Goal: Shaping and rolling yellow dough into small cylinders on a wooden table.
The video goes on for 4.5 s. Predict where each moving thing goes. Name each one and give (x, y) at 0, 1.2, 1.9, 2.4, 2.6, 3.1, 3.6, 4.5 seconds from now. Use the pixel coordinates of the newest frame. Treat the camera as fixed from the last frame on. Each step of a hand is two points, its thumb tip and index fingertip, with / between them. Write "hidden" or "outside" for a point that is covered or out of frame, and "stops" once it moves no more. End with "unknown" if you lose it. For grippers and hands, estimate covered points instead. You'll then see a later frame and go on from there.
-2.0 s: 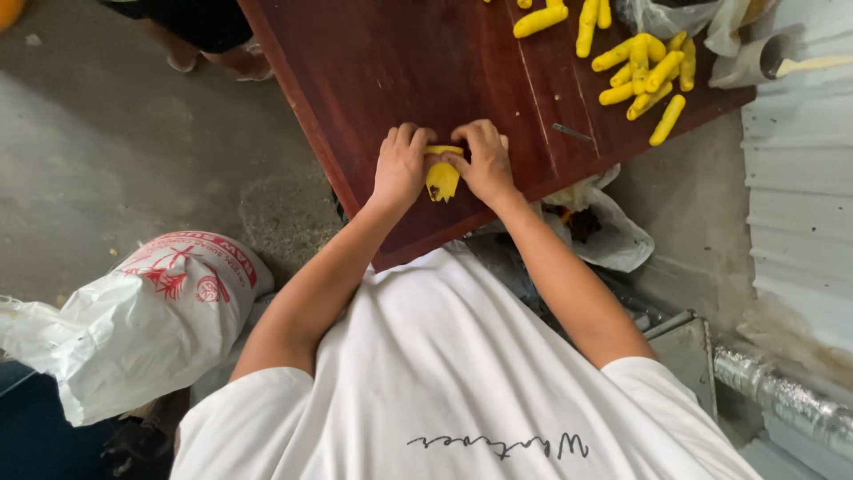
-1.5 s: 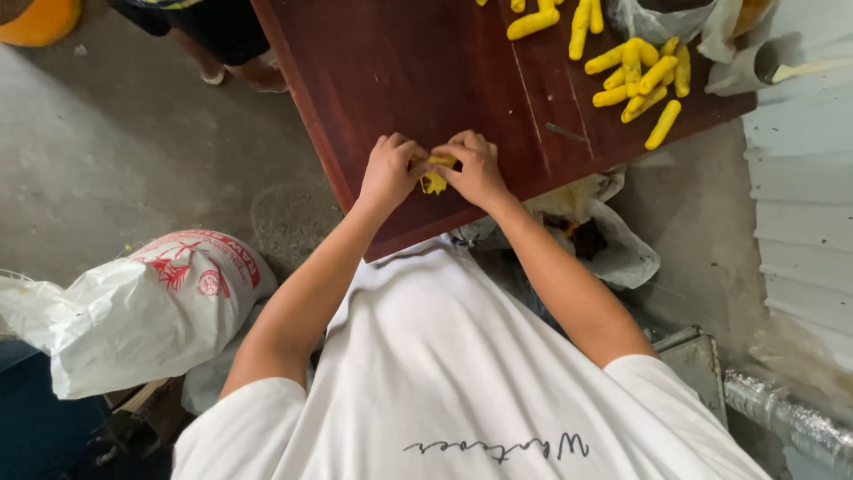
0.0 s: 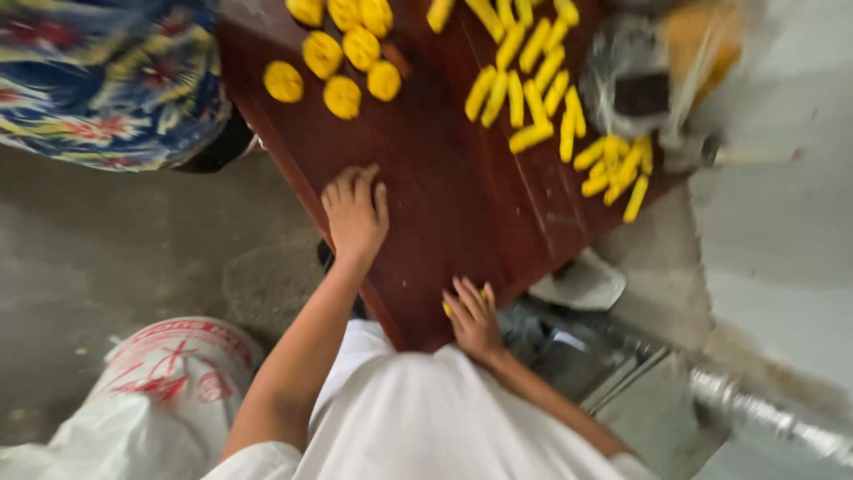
yellow dough piece: (384, 80) (478, 234) (488, 252) (465, 258) (462, 255) (453, 249) (459, 267) (478, 264)
left hand: (378, 185)/(370, 165) (387, 199)/(379, 184) (395, 245)/(389, 230) (387, 202)/(385, 185) (383, 201)/(379, 183) (386, 207)/(380, 189) (389, 214)/(382, 196) (465, 297)/(470, 271)
right hand: (449, 310)/(446, 291) (464, 236)/(483, 212) (468, 255)/(493, 229) (471, 240)/(497, 217) (447, 200)/(470, 167) (429, 193)/(451, 158) (445, 213)/(459, 185) (482, 293)/(478, 269)

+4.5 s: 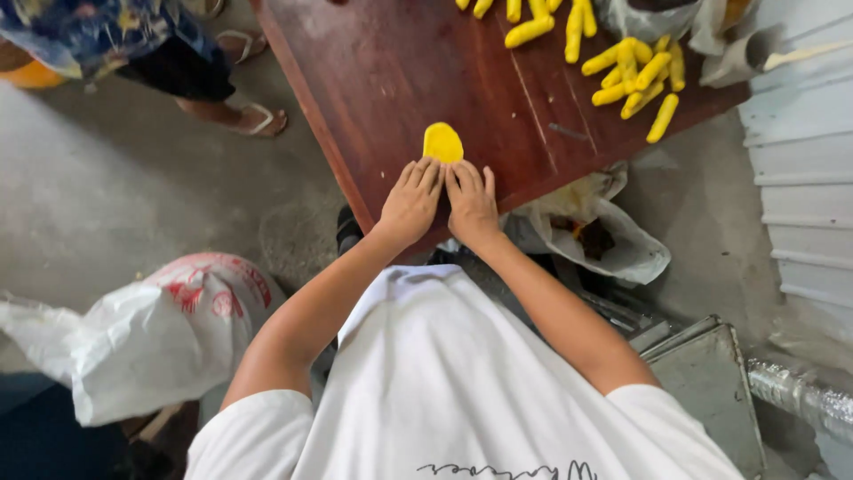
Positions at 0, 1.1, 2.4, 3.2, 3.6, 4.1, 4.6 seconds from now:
yellow dough piece: (443, 147) (432, 165) (437, 168) (472, 34) outside hidden hidden
yellow dough piece: hidden hidden hidden outside outside outside (433, 80)
left hand: (435, 197)/(440, 166) (425, 147)/(425, 135) (426, 170)/(421, 134) (348, 54)/(336, 31) (354, 44)/(342, 20) (345, 33)/(338, 18) (343, 30)/(333, 13)
right hand: (456, 197)/(449, 165) (435, 149)/(438, 135) (444, 177)/(451, 148) (409, 118)/(431, 72) outside outside (435, 106)/(450, 66)

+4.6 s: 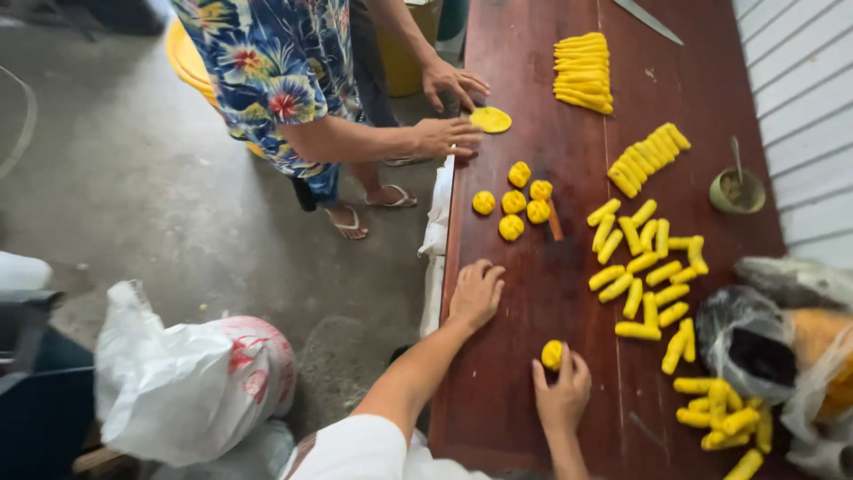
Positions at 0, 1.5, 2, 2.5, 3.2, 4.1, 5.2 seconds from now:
yellow dough piece: (553, 355) (530, 375) (532, 379) (527, 370) (531, 371) (522, 387) (518, 395)
left hand: (502, 283)/(502, 270) (491, 308)/(493, 288) (489, 308)/(489, 289) (491, 399)/(515, 374) (496, 435)/(513, 405) (520, 367)/(519, 360) (507, 394)/(512, 382)
right hand: (538, 362)/(564, 344) (535, 330)/(561, 309) (533, 326)/(553, 307) (541, 400)/(547, 369) (511, 437)/(521, 405) (528, 371)/(541, 363) (518, 397)/(526, 384)

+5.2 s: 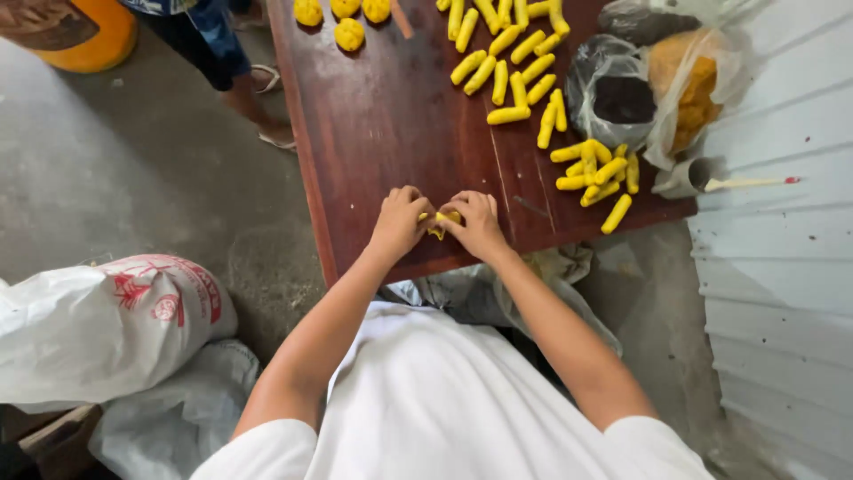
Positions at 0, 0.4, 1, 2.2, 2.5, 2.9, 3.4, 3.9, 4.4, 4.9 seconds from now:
yellow dough piece: (439, 220) (444, 212) hidden outside outside outside stops
yellow dough cylinder: (468, 67) (468, 67) (468, 67) (468, 67) (468, 67) (468, 67) (468, 67) (468, 67) (468, 67) (490, 61)
small metal blade: (530, 207) (530, 207) (530, 207) (530, 207) (530, 207) (530, 207) (530, 207) (530, 207) (548, 236) (542, 296)
left hand: (430, 224)/(430, 210) (397, 195)/(387, 165) (369, 118)/(368, 91) (368, 101)/(367, 82) (367, 95)/(367, 76) (367, 92)/(366, 73) (378, 105)/(379, 89) (381, 111)/(380, 92) (403, 106)/(409, 82) (493, 67)/(483, 51)
right hand: (442, 224)/(445, 209) (452, 157)/(461, 137) (427, 170)/(462, 141) outside outside (399, 12)/outside (413, 124)/(423, 106) (542, 228)/(584, 272) (560, 252)/(549, 258) (557, 319)/(551, 317)

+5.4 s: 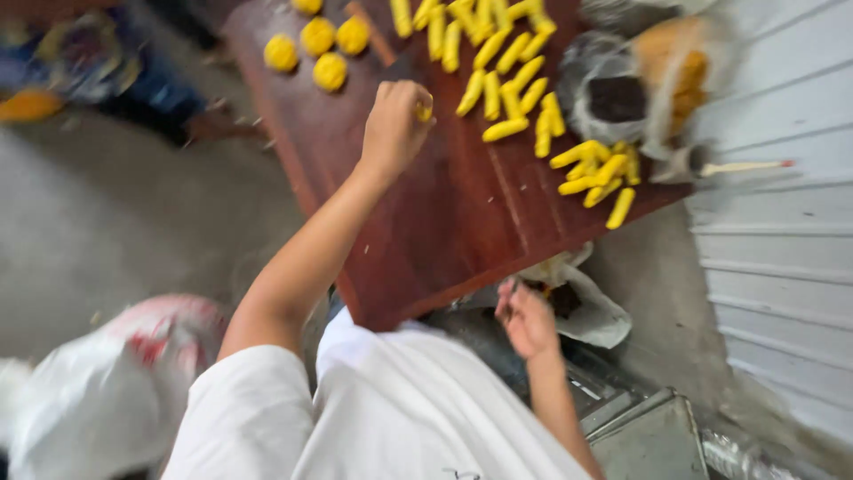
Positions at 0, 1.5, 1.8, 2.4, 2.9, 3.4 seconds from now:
yellow dough cylinder: (422, 112) (403, 222) (406, 222) (407, 224) (435, 229) (464, 235)
small metal blade: (510, 299) hidden (413, 228) (409, 229) (448, 225) (488, 220)
left hand: (429, 121)/(425, 103) (402, 215)/(400, 203) (403, 213)/(399, 206) (401, 214)/(400, 208) (424, 243)/(421, 211) (463, 231)/(464, 220)
right hand: (516, 297)/(512, 284) (432, 262)/(424, 239) (425, 257)/(417, 235) (421, 252)/(410, 232) (460, 262)/(458, 236) (472, 244)/(470, 230)

